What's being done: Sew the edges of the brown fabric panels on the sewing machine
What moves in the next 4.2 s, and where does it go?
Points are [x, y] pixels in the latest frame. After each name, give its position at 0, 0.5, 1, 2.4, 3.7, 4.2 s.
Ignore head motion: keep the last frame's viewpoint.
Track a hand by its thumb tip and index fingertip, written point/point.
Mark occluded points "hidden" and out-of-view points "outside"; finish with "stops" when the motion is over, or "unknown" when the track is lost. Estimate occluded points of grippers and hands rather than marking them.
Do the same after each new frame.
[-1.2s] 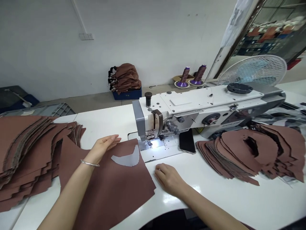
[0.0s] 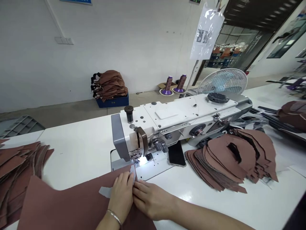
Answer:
large brown fabric panel: [84, 206] [94, 197] [94, 195] [95, 196] [93, 187] [90, 190]
curved grey fabric patch: [117, 188] [121, 181] [123, 179] [123, 180] [132, 169] [132, 167]
left hand: [127, 184]/[133, 174] [130, 177]/[136, 168] [131, 175]/[137, 166] [132, 176]/[137, 168] [130, 169]/[135, 165] [130, 169]/[135, 164]
right hand: [136, 206]/[134, 198] [139, 192]/[137, 189] [140, 191]/[139, 189] [141, 190]/[141, 187] [141, 188]/[138, 181] [142, 190]/[138, 183]

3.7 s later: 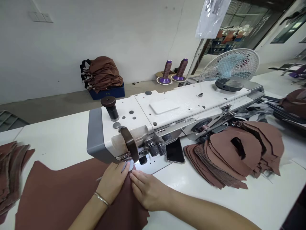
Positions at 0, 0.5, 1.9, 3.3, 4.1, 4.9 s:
large brown fabric panel: [76, 195] [74, 198] [74, 192] [71, 182] [66, 173] [63, 166]
curved grey fabric patch: [125, 169] [125, 166] [128, 167] [131, 172] [131, 166] hidden
left hand: [122, 170]/[129, 164] [123, 169]/[129, 163] [126, 175]/[131, 171] [128, 172]/[132, 167] [125, 170]/[130, 165] [123, 167]/[126, 170]
right hand: [135, 190]/[132, 182] [136, 193]/[131, 184] [135, 195]/[130, 185] [133, 202]/[128, 192] [127, 193]/[123, 182] [124, 186]/[120, 175]

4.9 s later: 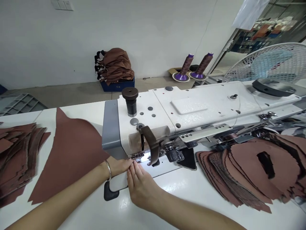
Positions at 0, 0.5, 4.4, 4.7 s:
large brown fabric panel: [74, 153] [75, 151] outside [60, 226]
curved grey fabric patch: hidden hidden [3, 188] [17, 174]
curved grey fabric patch: hidden hidden outside [72, 227]
right hand: [130, 183]/[126, 170] [130, 180]/[126, 169] outside [100, 191]/[101, 193]

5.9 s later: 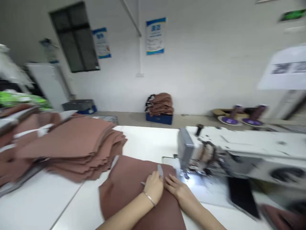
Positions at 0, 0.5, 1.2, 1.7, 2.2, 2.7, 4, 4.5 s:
large brown fabric panel: [136, 195] [145, 187] [156, 187] [158, 187] [158, 186] [156, 187] [158, 175] [160, 173]
curved grey fabric patch: [114, 162] [122, 166] [133, 168] [136, 167] [136, 167] [134, 168] hidden [145, 155]
curved grey fabric patch: [158, 174] [174, 179] [186, 184] [187, 183] [188, 183] [187, 183] [187, 184] [191, 183]
left hand: [162, 180]/[163, 180] [172, 185]/[178, 188] [179, 190]/[192, 187] [178, 187]/[193, 185] [179, 186]/[195, 186] [182, 186]/[192, 186] [186, 185]/[189, 182] [188, 182]/[191, 181]
right hand: [172, 189]/[162, 183] [181, 202]/[176, 193] [193, 203]/[188, 196] [194, 200]/[190, 194] [194, 201]/[190, 196] [194, 201]/[190, 196] [196, 202]/[195, 203] [197, 202]/[194, 200]

